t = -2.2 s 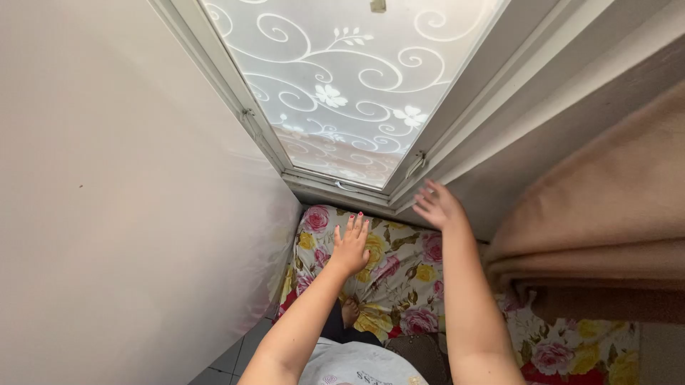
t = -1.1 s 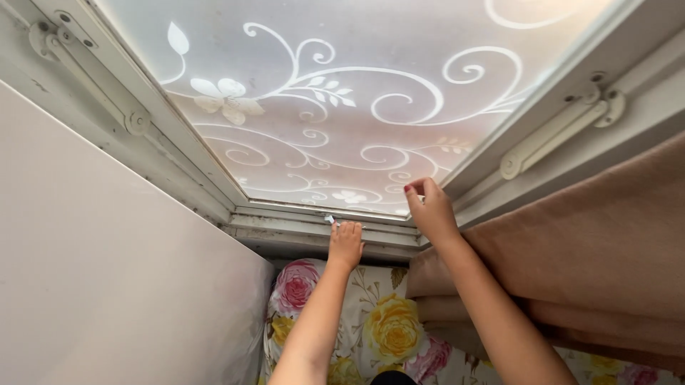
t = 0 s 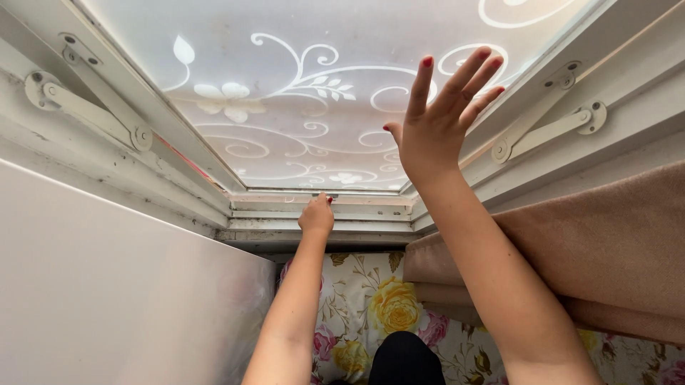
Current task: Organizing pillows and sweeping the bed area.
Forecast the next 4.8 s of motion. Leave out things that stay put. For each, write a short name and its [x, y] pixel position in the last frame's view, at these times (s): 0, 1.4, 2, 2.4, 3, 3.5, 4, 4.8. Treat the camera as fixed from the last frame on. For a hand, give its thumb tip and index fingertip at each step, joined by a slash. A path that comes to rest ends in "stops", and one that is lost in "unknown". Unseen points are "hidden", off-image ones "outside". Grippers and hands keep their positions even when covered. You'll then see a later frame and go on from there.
frosted floral window sash: [326, 86] [369, 135] [412, 200] [412, 200] [412, 200] [412, 200] [412, 200] hidden
brown curtain: [594, 251] [594, 251] [594, 251] outside [493, 204] [446, 152] [471, 149] [436, 269]
left hand: [327, 204]/[324, 196] [353, 157]/[334, 119] [398, 269]/[394, 222] [475, 341]/[457, 253] [413, 255]/[411, 241] [382, 199]/[378, 196] [408, 201]/[409, 194] outside
right hand: [382, 124]/[434, 65] [392, 129]/[438, 36] [395, 314]/[411, 261] [521, 350]/[559, 302] [428, 248]/[425, 240] [459, 171]/[451, 160] [411, 261]/[432, 243] outside

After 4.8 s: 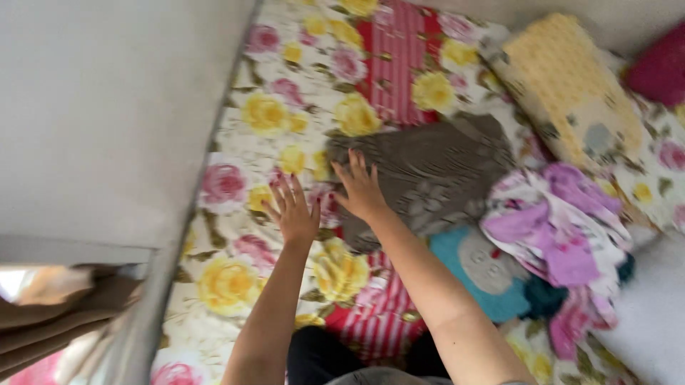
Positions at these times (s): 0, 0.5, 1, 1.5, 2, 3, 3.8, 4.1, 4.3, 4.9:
brown leaf-patterned pillow: [423, 180] [423, 180] [423, 180] [425, 177] [434, 210] [428, 305] [430, 307] [463, 328] [489, 351] outside
pink and white blanket: [557, 235] [557, 235] [559, 225] [554, 233] [573, 254] [547, 317] [511, 306] [507, 328] [514, 328] outside
left hand: [317, 200]/[290, 174] [452, 199]/[442, 167] [459, 223]/[449, 188] [449, 217]/[444, 187] [460, 253]/[459, 237] [477, 374]/[480, 329] [469, 340]/[471, 316] [499, 369]/[500, 343] outside/[527, 373] outside
right hand: [335, 197]/[335, 163] [489, 200]/[500, 168] [503, 222]/[510, 185] [497, 217]/[504, 199] [524, 264]/[535, 248] [515, 364]/[535, 336] [534, 308]/[546, 285] [532, 331]/[539, 315] [515, 344]/[519, 336] outside

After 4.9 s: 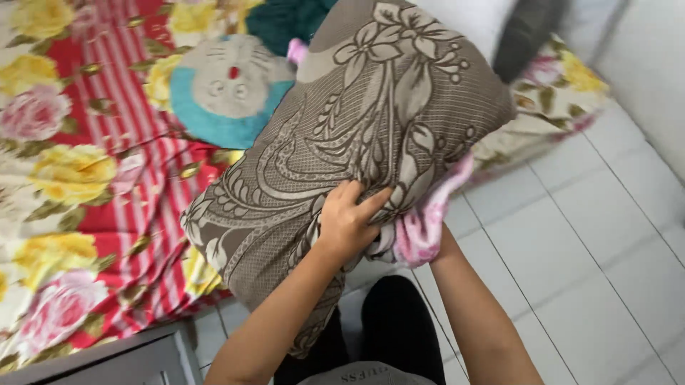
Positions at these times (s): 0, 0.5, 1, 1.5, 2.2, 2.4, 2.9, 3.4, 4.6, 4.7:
brown leaf-patterned pillow: [348, 155] [579, 185] [507, 210] [484, 218] [560, 275] stops
pink and white blanket: [423, 225] [565, 302] [493, 194] stops
round blue cartoon cushion: [230, 91] [230, 91] [230, 91] [230, 91] [230, 91] [230, 91] [230, 91] [230, 91] [280, 114] [296, 125]
dark teal blanket: [287, 19] [287, 19] [287, 19] [287, 19] [287, 19] [287, 19] [287, 19] [287, 19] [330, 63] [336, 69]
white square pillow: [471, 19] [471, 19] [471, 19] [471, 19] [471, 19] [471, 19] [471, 19] [471, 19] [464, 79] [471, 85]
left hand: [372, 220]/[390, 188] [567, 260]/[611, 256] [513, 246]/[521, 213] [454, 206]/[437, 172] [521, 264]/[515, 226] [545, 280]/[557, 244] [398, 154]/[389, 119] [331, 102]/[324, 54] [342, 120]/[349, 92] [357, 122]/[366, 95]
right hand: [391, 232]/[409, 215] [516, 238]/[547, 228] [518, 247]/[549, 226] [491, 247]/[497, 243] [572, 276]/[595, 261] [548, 267]/[575, 248] [435, 161]/[449, 133] [397, 60]/[387, 26] [434, 125]/[436, 122] [460, 128]/[462, 124]

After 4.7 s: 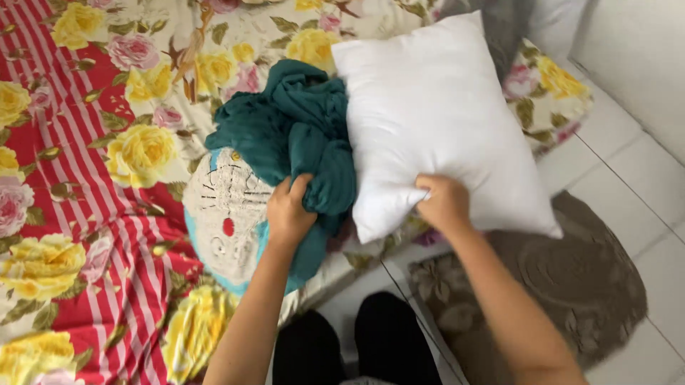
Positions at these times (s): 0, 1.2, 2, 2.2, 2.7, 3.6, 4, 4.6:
round blue cartoon cushion: [241, 222] [432, 271] [463, 321] [503, 363] outside stops
dark teal blanket: [291, 134] [422, 162] [419, 159] [439, 168] [420, 155] [507, 168] [475, 242] [475, 242]
white square pillow: [433, 128] [592, 263] [583, 268] outside [575, 257] [548, 277] [672, 324] [584, 312]
left hand: [309, 203]/[312, 177] [451, 323]/[457, 313] [487, 254]/[455, 241] [535, 285]/[515, 277] [458, 226]/[446, 219] [534, 145]/[545, 119] [464, 265]/[467, 272] [463, 231]/[461, 204]
right hand: [418, 195]/[420, 191] [555, 319]/[557, 315] outside/[663, 308] outside [654, 317]/outside [649, 337]/[669, 353] outside [684, 340]/outside

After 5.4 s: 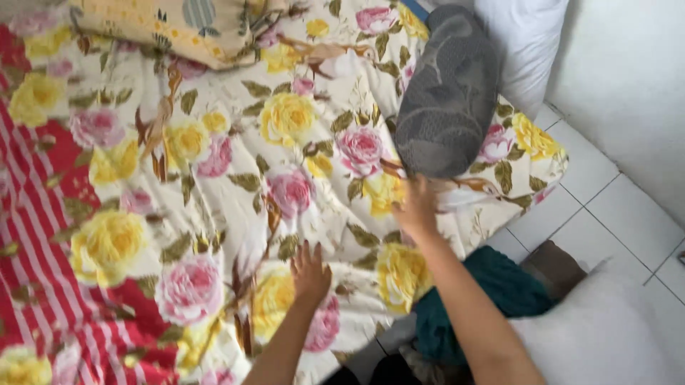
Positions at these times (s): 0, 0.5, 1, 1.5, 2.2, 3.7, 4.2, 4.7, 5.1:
white square pillow: [524, 48] [524, 48] [524, 48] [524, 48] [524, 48] [505, 31] [493, 37] [521, 48] [594, 69]
gray patterned bolster: [447, 94] [445, 83] [429, 92] [397, 183] [398, 183] [408, 133] [406, 139] [389, 156] [368, 190]
left hand: [329, 267]/[316, 242] [339, 281]/[323, 244] [321, 235]/[319, 224] [377, 178]/[357, 156] [450, 193]/[428, 139] [391, 151]/[372, 143] [388, 160]/[370, 151] [389, 139]/[373, 123] [358, 172]/[330, 165]
right hand: [391, 205]/[398, 180] [437, 138]/[471, 135] [411, 164]/[422, 158] [337, 262]/[335, 261] [497, 156]/[503, 143] [459, 17]/outside [452, 44]/[461, 35] [501, 106]/[508, 102] [570, 130]/[593, 113]

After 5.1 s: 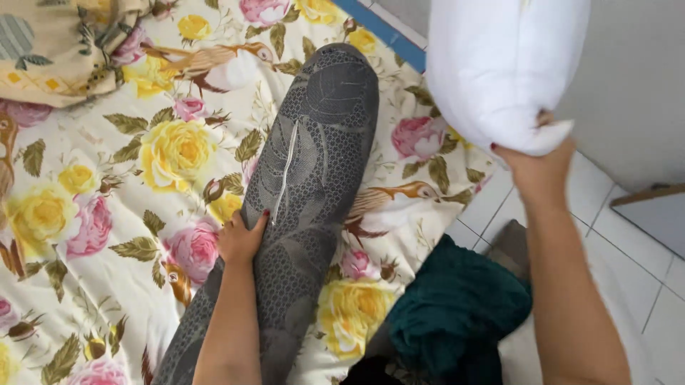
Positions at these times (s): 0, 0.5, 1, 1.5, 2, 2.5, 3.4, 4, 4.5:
white square pillow: [505, 64] [549, 218] outside outside outside stops
gray patterned bolster: [287, 225] [296, 302] outside outside outside [560, 338] [572, 332] [533, 316] [425, 304]
left hand: [266, 212]/[232, 207] [282, 306]/[252, 291] outside/[362, 374] outside [620, 378]/[577, 314] [486, 312]/[460, 279] [418, 346]/[398, 326] outside/[365, 384] outside
right hand: [489, 144]/[512, 119] [684, 214]/outside outside outside outside [552, 314]/[576, 291] [627, 301]/[655, 281] [481, 305]/[498, 272] [217, 318]/[209, 277]

